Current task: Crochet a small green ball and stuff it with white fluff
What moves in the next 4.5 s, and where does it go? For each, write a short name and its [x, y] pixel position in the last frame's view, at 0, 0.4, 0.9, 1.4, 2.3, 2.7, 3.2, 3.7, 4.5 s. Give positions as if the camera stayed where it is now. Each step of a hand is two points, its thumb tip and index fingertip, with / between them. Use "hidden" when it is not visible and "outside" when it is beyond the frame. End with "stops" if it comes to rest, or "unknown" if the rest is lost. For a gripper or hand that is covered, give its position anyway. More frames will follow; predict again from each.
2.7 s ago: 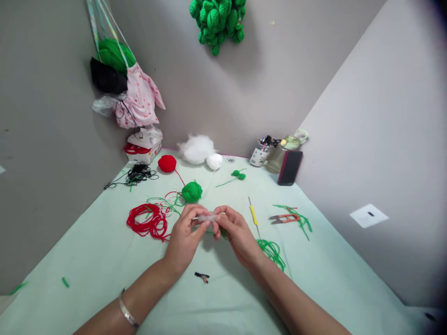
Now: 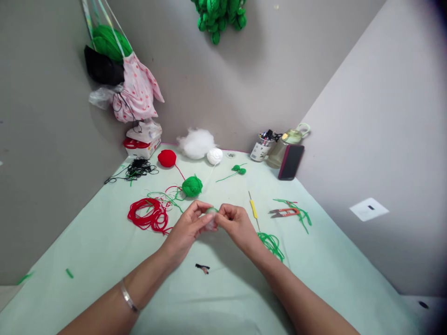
small tuft of white fluff: [210, 223] [208, 221] [208, 226] [205, 227] [209, 222] [211, 219] [209, 221] [208, 218] [207, 214]
left hand: [216, 210]/[211, 209] [214, 215]/[204, 212] [213, 212]/[208, 210] [210, 215]/[206, 215] [211, 216]/[204, 215] [217, 214]/[208, 213] [213, 213]/[208, 215] [215, 215]/[205, 215] [214, 215]/[205, 211]
right hand: [213, 216]/[222, 225] [211, 216]/[218, 226] [211, 216]/[220, 225] [208, 227]/[216, 233] [209, 225]/[217, 233] [214, 216]/[223, 226] [213, 220]/[221, 228] [211, 228]/[218, 231] [210, 220]/[216, 230]

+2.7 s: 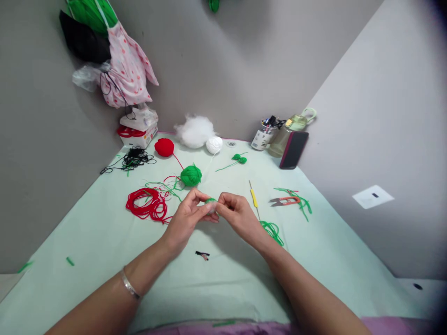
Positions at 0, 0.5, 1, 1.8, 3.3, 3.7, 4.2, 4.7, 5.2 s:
left hand: [217, 203]/[208, 202] [213, 203]/[207, 204] [215, 204]/[205, 205] [214, 204]/[205, 200] [211, 201]/[208, 199] [210, 204]/[206, 202] [213, 200]/[205, 198] [208, 199]/[207, 200] [210, 202]/[204, 196]
right hand: [214, 206]/[223, 215] [212, 209]/[221, 217] [211, 217]/[218, 220] [210, 209]/[216, 219] [210, 204]/[219, 216] [208, 211]/[217, 219] [210, 209]/[217, 216] [207, 207]/[220, 216] [206, 215]/[214, 219]

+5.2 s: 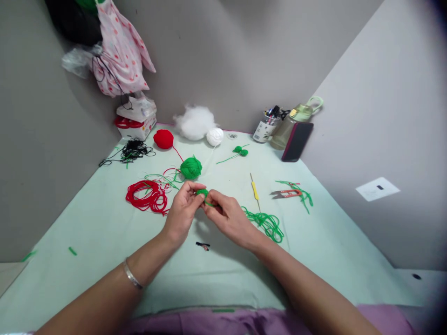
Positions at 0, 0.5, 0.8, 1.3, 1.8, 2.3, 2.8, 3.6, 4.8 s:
small green crocheted ball: [203, 195] [201, 194] [200, 193] [208, 191] [202, 196] [208, 195] [207, 201] [217, 202] [220, 203]
loose green yarn: [267, 225] [267, 225] [267, 225] [267, 225] [267, 225] [267, 225] [267, 225] [288, 218] [300, 218]
left hand: [210, 193]/[203, 188] [209, 192]/[206, 188] [205, 188]/[205, 187] [212, 190]/[212, 185] [209, 196]/[206, 194] [213, 195]/[212, 192] [210, 199]/[208, 199] [216, 207]/[224, 203] [222, 209]/[224, 201]
right hand: [206, 206]/[213, 210] [202, 211]/[204, 214] [198, 215]/[197, 217] [209, 193]/[219, 205] [205, 206]/[214, 213] [209, 197]/[220, 207] [208, 208]/[217, 212] [221, 193]/[233, 200] [228, 191]/[234, 201]

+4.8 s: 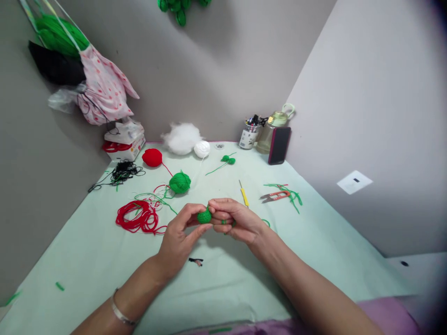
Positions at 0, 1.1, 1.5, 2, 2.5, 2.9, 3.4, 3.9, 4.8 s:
small green crocheted ball: [205, 216] [198, 210] [185, 202] [180, 198] [176, 197] [185, 203] [192, 208] [195, 210] [198, 211]
yellow crochet hook: [244, 196] [244, 196] [244, 196] [244, 196] [244, 196] [241, 192] [235, 186] [230, 187] [223, 187]
loose green yarn: [265, 224] [235, 233] [252, 233] [261, 222] [259, 231] [250, 232] stops
left hand: [208, 222]/[209, 213] [201, 213]/[203, 207] [188, 205]/[187, 201] [184, 203]/[182, 198] [180, 201]/[179, 195] [188, 209]/[187, 203] [192, 213]/[192, 207] [196, 215]/[195, 209] [199, 213]/[196, 205]
right hand: [209, 204]/[218, 213] [210, 202]/[211, 210] [249, 176]/[242, 187] [339, 156]/[335, 177] [275, 169]/[271, 182] [244, 197]/[240, 189] [239, 179]/[235, 181] [233, 181]/[229, 184] [223, 186]/[217, 186]

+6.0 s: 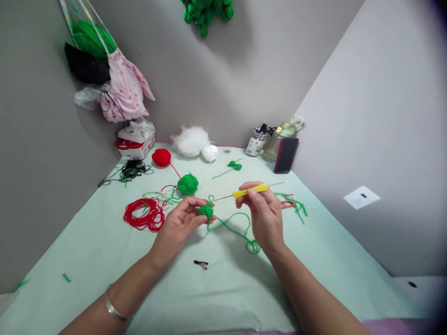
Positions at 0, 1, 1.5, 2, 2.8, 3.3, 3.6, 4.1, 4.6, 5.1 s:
small green crocheted ball: [206, 211] [209, 216] [209, 213] [210, 214] [212, 206] [216, 205] [221, 202] [217, 195] [213, 207] [213, 212]
yellow crochet hook: [250, 191] [230, 210] [232, 210] [229, 220] [238, 215] [244, 214] [249, 212] [246, 206] [236, 214] [234, 215]
loose green yarn: [251, 242] [251, 242] [251, 242] [251, 242] [272, 239] [272, 240] [248, 248] [251, 251] [264, 217] [254, 214]
left hand: [207, 214]/[204, 208] [212, 219]/[208, 210] [212, 214]/[209, 207] [209, 209]/[210, 214] [150, 171]/[157, 175] [206, 201]/[211, 186] [221, 208]/[216, 181] [219, 198]/[209, 171] [216, 213]/[214, 201] [218, 223]/[210, 200]
right hand: [249, 187]/[242, 189] [220, 208]/[219, 208] [216, 211]/[210, 207] [211, 218]/[206, 210] [213, 212]/[218, 212] [219, 210]/[223, 211] [222, 208]/[228, 208] [223, 199]/[226, 196] [217, 207]/[217, 208] [216, 209]/[218, 211]

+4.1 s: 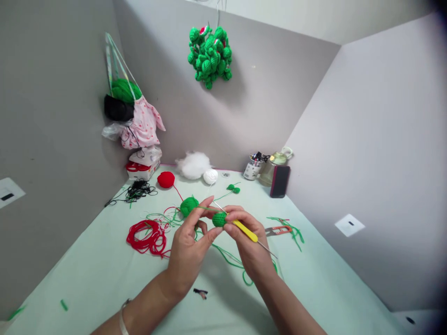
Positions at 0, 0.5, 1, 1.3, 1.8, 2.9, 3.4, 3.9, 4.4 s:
small green crocheted ball: [219, 220] [214, 230] [213, 236] [217, 232] [214, 208] [212, 206] [213, 208] stops
yellow crochet hook: [244, 231] [234, 233] [231, 234] [240, 232] [240, 217] [240, 203] [238, 203] [236, 199] [241, 204]
loose green yarn: [249, 274] [257, 233] [247, 230] [258, 228] [267, 211] [254, 206] [253, 209] [251, 208] [250, 203]
left hand: [221, 223]/[212, 198] [216, 237]/[215, 225] [218, 247]/[211, 223] [217, 240]/[219, 223] [207, 213]/[212, 188] [211, 210]/[199, 186] [213, 215]/[206, 187] [212, 215]/[207, 190] [213, 207]/[208, 189]
right hand: [225, 224]/[228, 222] [218, 230]/[218, 232] [217, 233]/[218, 235] [219, 231]/[224, 230] [218, 208]/[221, 206] [230, 204]/[223, 197] [224, 203]/[220, 198] stops

